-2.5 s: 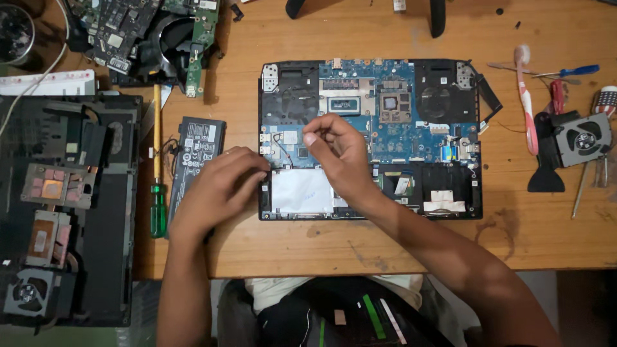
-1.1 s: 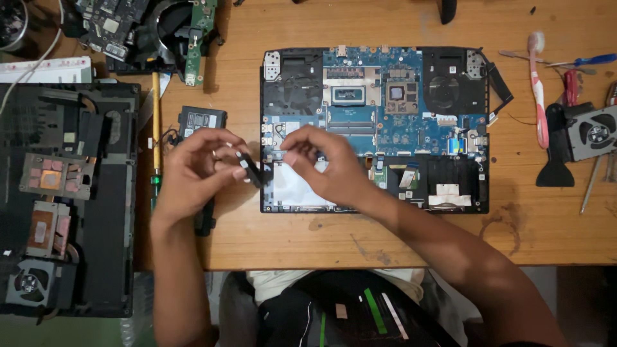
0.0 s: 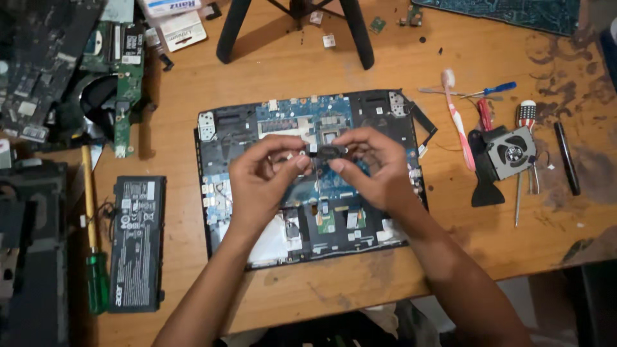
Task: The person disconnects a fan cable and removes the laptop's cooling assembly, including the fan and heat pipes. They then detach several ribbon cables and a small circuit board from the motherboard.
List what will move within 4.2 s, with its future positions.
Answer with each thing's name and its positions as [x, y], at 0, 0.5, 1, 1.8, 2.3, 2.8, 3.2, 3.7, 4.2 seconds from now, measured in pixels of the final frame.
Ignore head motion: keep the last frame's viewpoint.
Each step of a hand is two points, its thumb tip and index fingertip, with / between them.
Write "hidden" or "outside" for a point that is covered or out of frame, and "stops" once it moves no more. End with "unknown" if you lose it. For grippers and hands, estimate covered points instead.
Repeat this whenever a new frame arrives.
small black laptop speaker module: [326, 153] [334, 155] [329, 154] [330, 154] [329, 154] [331, 159] [328, 162] [320, 166] [320, 168]
left hand: [304, 161]/[302, 145] [317, 167]/[313, 153] [310, 166]/[306, 150] [307, 166]/[305, 149] [302, 166]/[303, 150] [297, 164]/[303, 153] [314, 175]/[311, 156] [309, 173]/[308, 161] [309, 175]/[308, 164]
right hand: [335, 165]/[337, 143] [344, 156]/[344, 142] [341, 162]/[338, 142] [340, 162]/[340, 143] [341, 162]/[339, 143] [344, 164]/[341, 147] [341, 167]/[336, 152] [335, 172]/[331, 160] [329, 178]/[328, 164]

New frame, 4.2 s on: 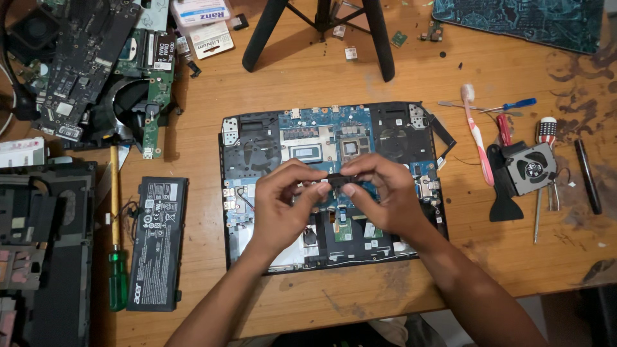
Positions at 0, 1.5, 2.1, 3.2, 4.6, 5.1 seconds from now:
small black laptop speaker module: [338, 180] [335, 179] [339, 187] [337, 182] [330, 175] [330, 170]
left hand: [327, 187]/[327, 176] [321, 183]/[327, 167] [335, 194]/[339, 177] [326, 191]/[330, 171] [309, 175]/[311, 164] [310, 173]/[312, 161]
right hand: [347, 190]/[347, 176] [353, 172]/[338, 175] [349, 184]/[346, 184] [353, 177]/[345, 171] [339, 197]/[342, 166] [343, 187]/[343, 166]

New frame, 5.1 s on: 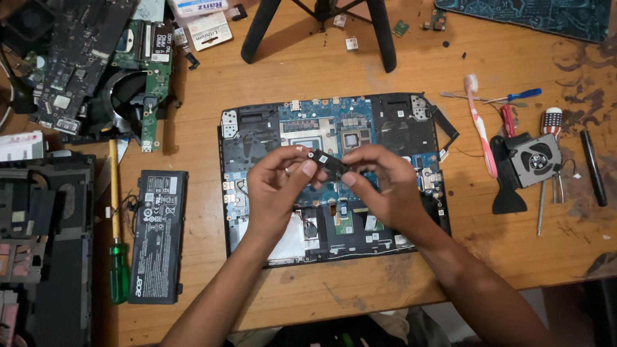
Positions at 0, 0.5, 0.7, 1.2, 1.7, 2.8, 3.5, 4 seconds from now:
small black laptop speaker module: [330, 163] [336, 161] [337, 162] [333, 161] [340, 157] [334, 158] [326, 163] [289, 155]
left hand: [310, 166]/[312, 154] [314, 169]/[316, 150] [314, 169]/[317, 150] [311, 167]/[312, 149] [312, 167]/[314, 155] [311, 166]/[311, 148] [307, 167]/[308, 154] [272, 150]/[272, 137]
right hand: [343, 180]/[343, 159] [348, 171]/[355, 150] [350, 169]/[355, 152] [348, 173]/[350, 150] [365, 161]/[357, 142] [362, 161]/[356, 154] [349, 178]/[350, 168] [305, 235]/[303, 221]

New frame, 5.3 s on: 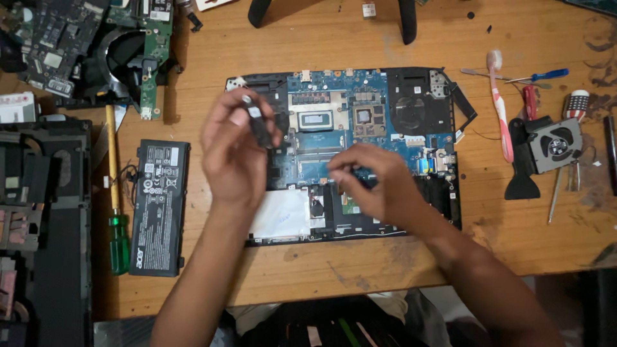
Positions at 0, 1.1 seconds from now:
small black laptop speaker module: [258, 123] [197, 217]
left hand: [243, 111]/[252, 98] [187, 209]/[185, 202]
right hand: [331, 172]/[328, 171] [342, 155]/[342, 149]

